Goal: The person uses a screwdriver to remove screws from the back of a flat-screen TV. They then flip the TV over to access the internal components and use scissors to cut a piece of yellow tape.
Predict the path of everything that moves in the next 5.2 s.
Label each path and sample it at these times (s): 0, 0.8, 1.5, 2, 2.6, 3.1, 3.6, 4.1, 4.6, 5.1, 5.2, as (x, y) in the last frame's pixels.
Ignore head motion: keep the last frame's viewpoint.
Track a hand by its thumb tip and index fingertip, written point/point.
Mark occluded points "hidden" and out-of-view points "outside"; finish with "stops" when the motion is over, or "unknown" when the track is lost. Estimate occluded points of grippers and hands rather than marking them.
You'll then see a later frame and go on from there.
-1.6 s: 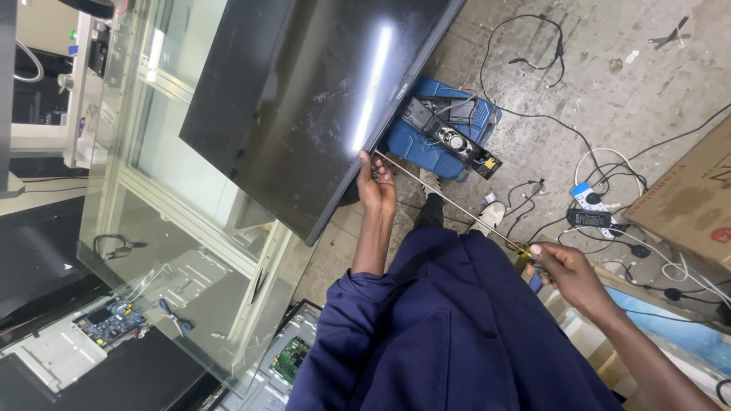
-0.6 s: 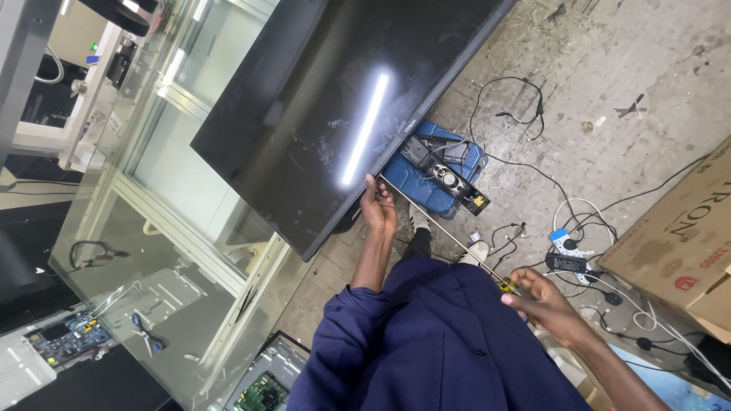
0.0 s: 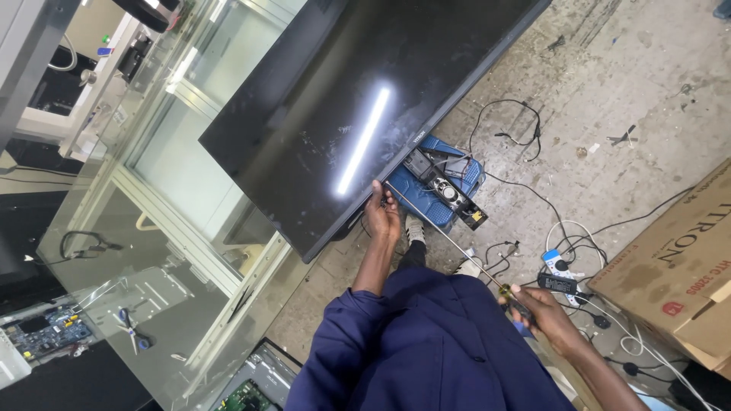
long screwdriver with yellow-black handle: (460, 251) (465, 257) (462, 248) (471, 236) (443, 151) (429, 106) (381, 108) (349, 112) (480, 45) (519, 70) (511, 118)
handful of small screws: hidden hidden hidden hidden (459, 241) (438, 209) (404, 178) hidden hidden hidden hidden
left hand: (377, 181)/(380, 182) (377, 182)/(381, 185) (376, 182)/(379, 184) (381, 190)/(397, 183) (418, 210)/(482, 195) (399, 177)/(467, 164) (366, 147)/(437, 137) (360, 141)/(428, 129) (455, 149)/(468, 155) (511, 147)/(516, 147) (489, 131)/(492, 131)
right hand: (512, 287)/(502, 302) (510, 286)/(494, 305) (506, 296)/(506, 287) (517, 299)/(508, 311) (478, 249)/(477, 245) (443, 214)/(448, 210) (406, 192)/(405, 186) (395, 179)/(395, 170) (460, 153)/(458, 149) (551, 173)/(549, 158) (575, 193)/(563, 175)

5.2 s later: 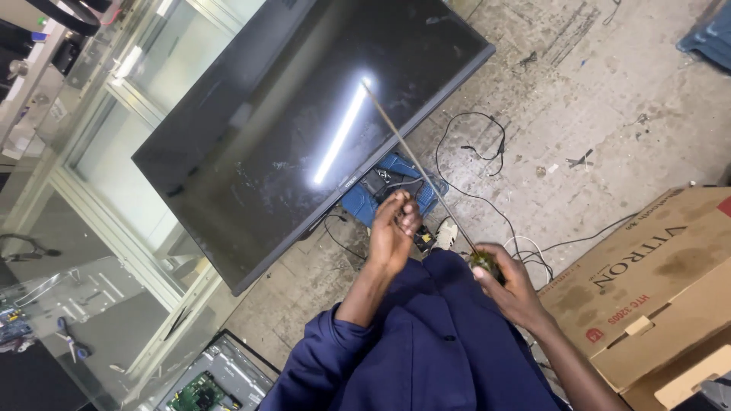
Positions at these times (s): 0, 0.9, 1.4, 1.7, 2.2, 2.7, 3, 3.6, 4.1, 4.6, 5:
long screwdriver with yellow-black handle: (429, 184) (466, 253) (465, 236) (464, 230) (467, 227) (470, 227) (470, 227) (466, 221) (472, 220) stops
left hand: (405, 198)/(409, 197) (388, 165)/(389, 164) (398, 156)/(400, 161) (399, 153)/(402, 151) (402, 152)/(405, 149) (402, 152)/(404, 149) (399, 151)/(397, 156) (393, 145)/(391, 149) (394, 145)/(392, 150) (395, 144)/(393, 149) (393, 143)/(394, 144)
right hand: (477, 267)/(471, 246) (516, 310)/(498, 289) (510, 297)/(506, 277) (506, 290)/(503, 271) (508, 288)/(505, 269) (510, 289)/(517, 264) (511, 288)/(516, 262) (508, 287)/(513, 273) (522, 275)/(519, 273) (524, 268)/(511, 272) (519, 266)/(509, 273)

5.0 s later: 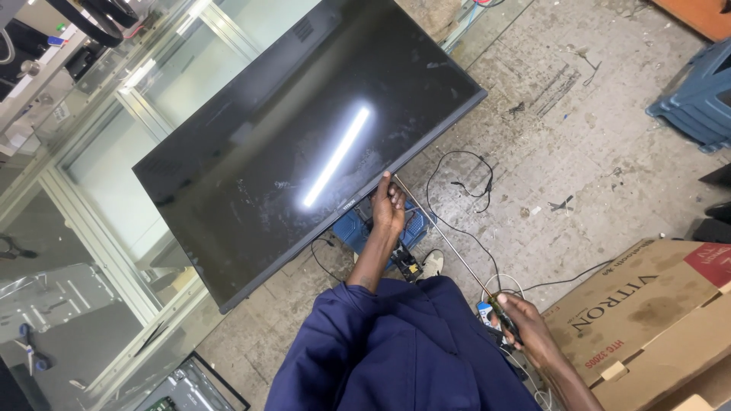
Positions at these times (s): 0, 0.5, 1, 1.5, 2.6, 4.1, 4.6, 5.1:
long screwdriver with yellow-black handle: (459, 255) (458, 250) (457, 248) (454, 251) (459, 266) (479, 161) (441, 165) (458, 163)
left hand: (388, 174)/(388, 174) (387, 175)/(388, 173) (388, 174)/(388, 179) (388, 175)/(388, 181) (387, 178)/(388, 180) (390, 215)/(460, 198) stops
right hand: (499, 299)/(490, 305) (496, 310)/(502, 293) (496, 305)/(498, 295) (495, 305)/(491, 299) (497, 308)/(477, 313) (450, 262)/(449, 250) (442, 271)/(438, 255) (450, 270)/(447, 252)

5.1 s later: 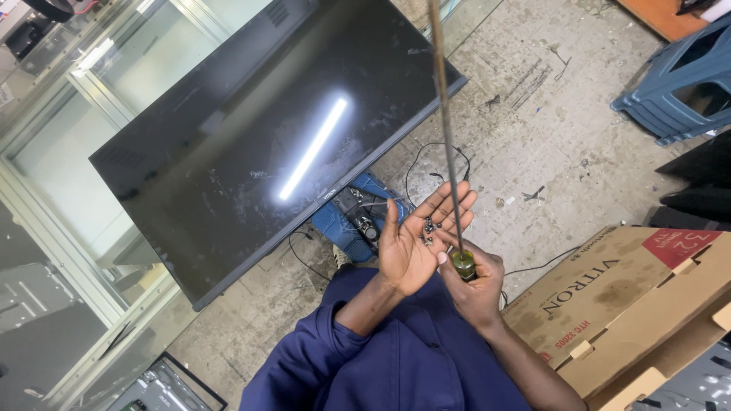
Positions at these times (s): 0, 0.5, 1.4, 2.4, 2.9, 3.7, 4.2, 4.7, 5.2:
long screwdriver with yellow-black handle: (449, 144) (507, 143) (489, 151) (427, 153) (384, 163) (537, 146) stops
left hand: (384, 200)/(453, 183) (380, 202)/(451, 183) (371, 204)/(449, 177) (373, 207)/(452, 181) (380, 211)/(453, 182) (384, 206)/(457, 184) (399, 208)/(460, 184) (436, 228)/(457, 184) (437, 234)/(455, 183)
right hand: (441, 253)/(438, 235) (451, 255)/(447, 239) (440, 265)/(436, 248) (436, 253)/(435, 249) (429, 255)/(428, 251) (454, 248)/(455, 247) (458, 247)/(460, 245) stops

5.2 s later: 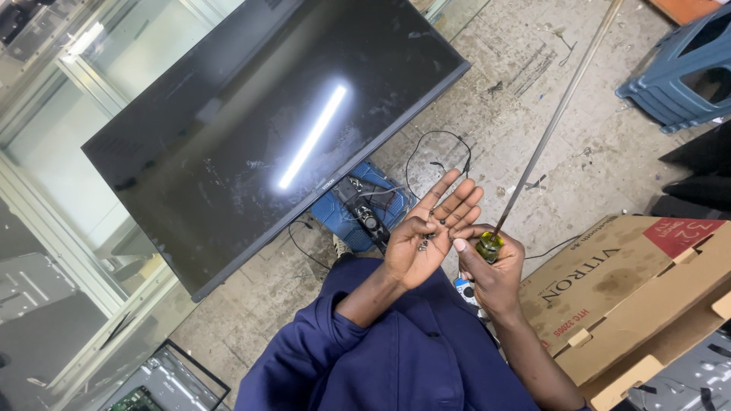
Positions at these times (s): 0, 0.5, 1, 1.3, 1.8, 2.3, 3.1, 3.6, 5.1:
long screwdriver with yellow-black handle: (547, 137) (534, 131) (469, 142) (463, 248) (480, 259) (492, 259) (506, 210) (516, 176) (530, 164)
left hand: (436, 227)/(456, 174) (458, 225)/(461, 232) (438, 199)/(443, 207) (407, 154)/(408, 158) (421, 150)/(429, 149) (431, 150)/(433, 153) (461, 110)/(462, 114) (451, 88)/(453, 89) (445, 83)/(440, 92)
right hand: (455, 239)/(458, 235) (466, 231)/(469, 229) (485, 260)/(485, 226) (501, 322)/(497, 288) (515, 329)/(510, 298) (528, 329)/(523, 296) (536, 282)/(540, 258) (542, 234)/(551, 215) (577, 210)/(571, 210)

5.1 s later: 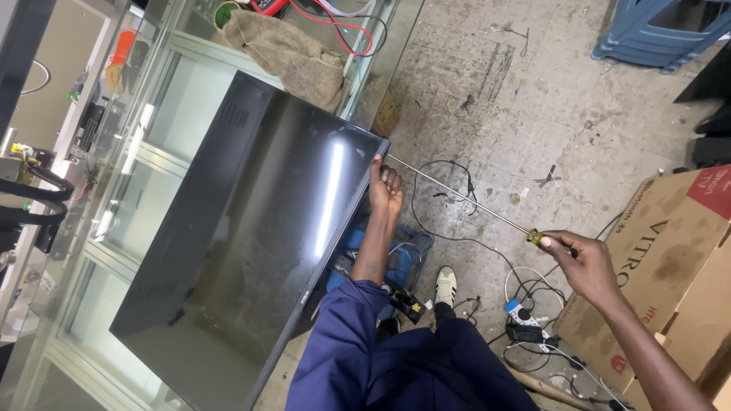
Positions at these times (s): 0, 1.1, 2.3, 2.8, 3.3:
right hand: (544, 240)/(541, 240) (531, 246)/(536, 233) (531, 243)/(532, 249) (532, 240)/(517, 253) (535, 244)/(521, 249)

